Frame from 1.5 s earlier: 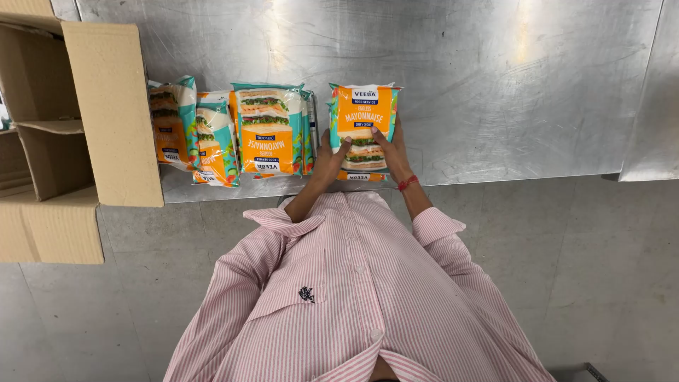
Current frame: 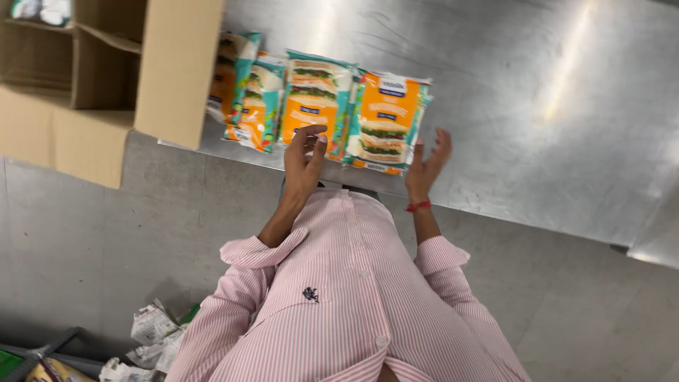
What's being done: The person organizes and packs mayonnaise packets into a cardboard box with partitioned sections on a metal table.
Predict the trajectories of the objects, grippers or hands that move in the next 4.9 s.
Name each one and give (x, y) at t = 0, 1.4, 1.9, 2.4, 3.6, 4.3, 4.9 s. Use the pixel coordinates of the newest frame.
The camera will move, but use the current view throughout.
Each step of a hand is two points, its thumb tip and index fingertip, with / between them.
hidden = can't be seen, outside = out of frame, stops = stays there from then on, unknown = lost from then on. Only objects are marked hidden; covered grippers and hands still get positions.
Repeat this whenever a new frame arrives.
orange and teal mayonnaise packet: hidden hidden (192, 37) (177, 44) (285, 146) (268, 238) (290, 173)
right hand: (418, 140)/(437, 128) (365, 153)/(367, 148) (364, 153)/(366, 149) (358, 150)/(359, 144) (287, 153)/(297, 118) (246, 214)/(233, 153) (315, 213)/(314, 190)

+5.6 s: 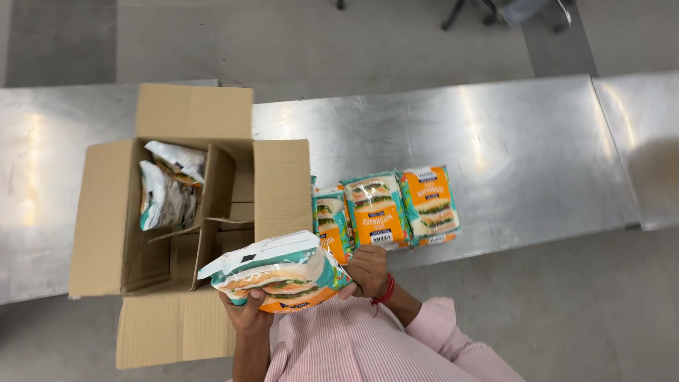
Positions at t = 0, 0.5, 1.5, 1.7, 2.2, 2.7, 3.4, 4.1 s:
orange and teal mayonnaise packet: (281, 274) (289, 275) (324, 280) (320, 278) (330, 256) (349, 218) (341, 198) (334, 188)
left hand: (258, 290)/(245, 261) (243, 288)/(233, 262) (305, 286)/(301, 289) (306, 279)/(305, 284) (324, 269)/(311, 240) (338, 235)/(327, 229) (341, 225)/(311, 217) (296, 218)/(287, 210)
right hand: (335, 298)/(356, 274) (335, 324)/(364, 291) (330, 315)/(326, 274) (330, 302)/(328, 264) (343, 249)/(342, 235) (362, 210)/(359, 205) (346, 199)/(362, 178) (312, 198)/(323, 169)

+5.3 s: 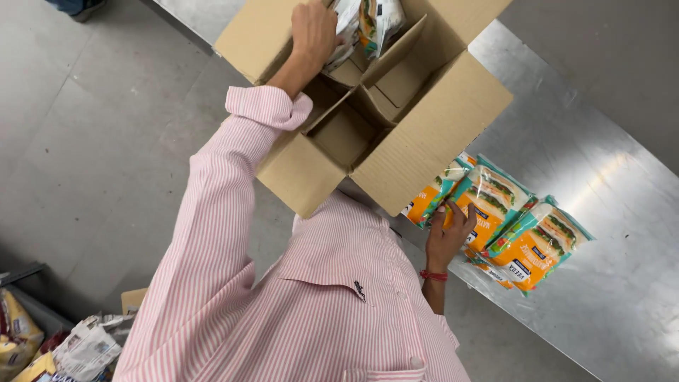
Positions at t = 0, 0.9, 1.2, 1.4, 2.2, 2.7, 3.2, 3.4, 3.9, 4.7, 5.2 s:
orange and teal mayonnaise packet: (344, 32) (333, 79) (363, 156) (398, 157) (389, 173) (418, 187) (443, 174) (425, 169) (430, 175) stops
orange and teal mayonnaise packet: (382, 23) (382, 23) (382, 23) (382, 23) hidden hidden hidden hidden hidden outside (413, 138)
left hand: (344, 46)/(317, 34) (356, 100)/(344, 136) (382, 164)/(370, 180) (345, 142)/(342, 129) (383, 163)/(379, 148) (402, 146)/(413, 146) (383, 104)/(393, 118) (362, 90)/(376, 103) outside/(341, 10) outside/(344, 23) (422, 98)/(424, 103)
right hand: (444, 211)/(452, 203) (340, 169)/(389, 129) (365, 171)/(380, 154) (382, 173)/(401, 153) (424, 170)/(420, 172) (422, 204)/(436, 175) (447, 180)/(462, 168) (427, 172)/(455, 171) (440, 177)/(459, 173) (419, 150)/(445, 140) (382, 161)/(407, 135)

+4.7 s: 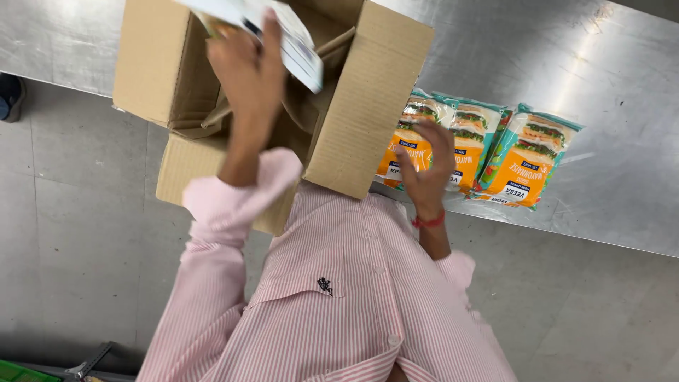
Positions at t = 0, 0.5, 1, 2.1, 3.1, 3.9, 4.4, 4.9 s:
cross-shaped cardboard divider: (302, 80) (302, 80) (302, 80) (302, 80) (302, 80) (273, 77) (263, 75) (263, 75)
orange and teal mayonnaise packet: (265, 37) (371, 161) (390, 166) (371, 165) (494, 150) (482, 148) stops
left hand: (268, 17)/(262, 62) (362, 130)/(369, 128) (374, 182)/(364, 159) (347, 162)/(349, 144) (415, 175)/(420, 162) (259, 109)/(251, 105) (254, 111)/(245, 100) (259, 101)/(243, 78)
right hand: (394, 148)/(417, 128) (362, 176)/(377, 136) (391, 185)/(405, 150) (384, 227)/(400, 183) (496, 169)/(512, 154) (430, 136)/(451, 125) (391, 141)/(405, 125) (388, 146)/(401, 130)

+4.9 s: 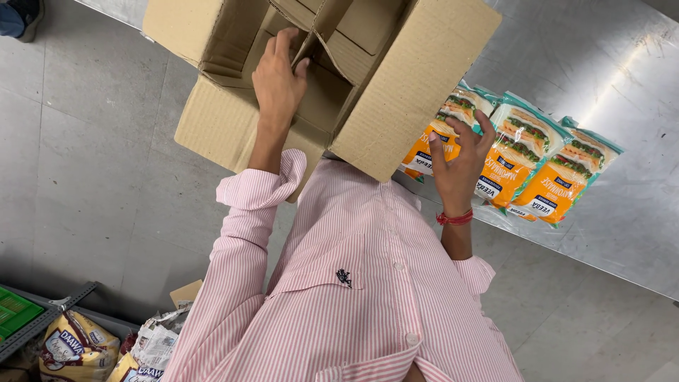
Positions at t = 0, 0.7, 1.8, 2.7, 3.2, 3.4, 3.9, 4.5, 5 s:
open cardboard box: (315, 62) (315, 62) (315, 62) (315, 62) (315, 62) (315, 62) (283, 22) (216, 7) (264, 42)
cross-shaped cardboard divider: (313, 34) (315, 28) (315, 28) (454, 69) stops
left hand: (304, 62)/(293, 33) (317, 52)/(305, 18) (314, 50)/(309, 23) (401, 142)/(403, 128) (428, 183)/(431, 174) (416, 186)/(440, 164) (377, 125)/(369, 69) (255, 101)/(217, 56) (221, 30)/(215, 58)
right hand: (432, 134)/(449, 120) (425, 140)/(441, 125) (422, 143)/(437, 130) (452, 162)/(456, 156) (418, 177)/(420, 175) (435, 169)/(437, 170) (422, 161)/(427, 156) (416, 162)/(423, 155) (416, 160)/(421, 153)

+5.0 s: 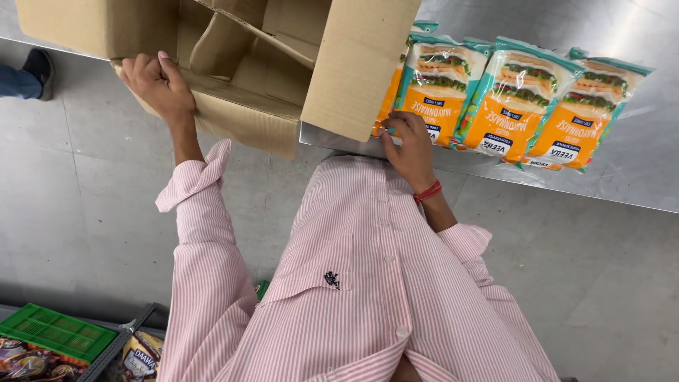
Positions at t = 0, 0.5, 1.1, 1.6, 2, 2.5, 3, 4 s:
open cardboard box: (217, 53) (202, 50) (268, 35) (347, 50) (358, 35) (331, 17) (310, 28) outside
orange and teal mayonnaise packet: (401, 74) (401, 74) (401, 74) (401, 74) (401, 74) (401, 74) (401, 74) (495, 104)
left hand: (165, 53)/(169, 80) (183, 47)/(160, 39) (285, 89)/(282, 85) (362, 145)/(354, 99) (349, 132)/(348, 115) (344, 116)/(336, 101) (345, 115)/(334, 93) (359, 122)/(354, 89)
right hand: (382, 132)/(386, 123) (375, 127)/(378, 121) (396, 134)/(397, 129) (380, 103)/(381, 83) (369, 120)/(370, 113) (414, 108)/(459, 85) (404, 86)/(415, 52) (449, 115)/(432, 117)

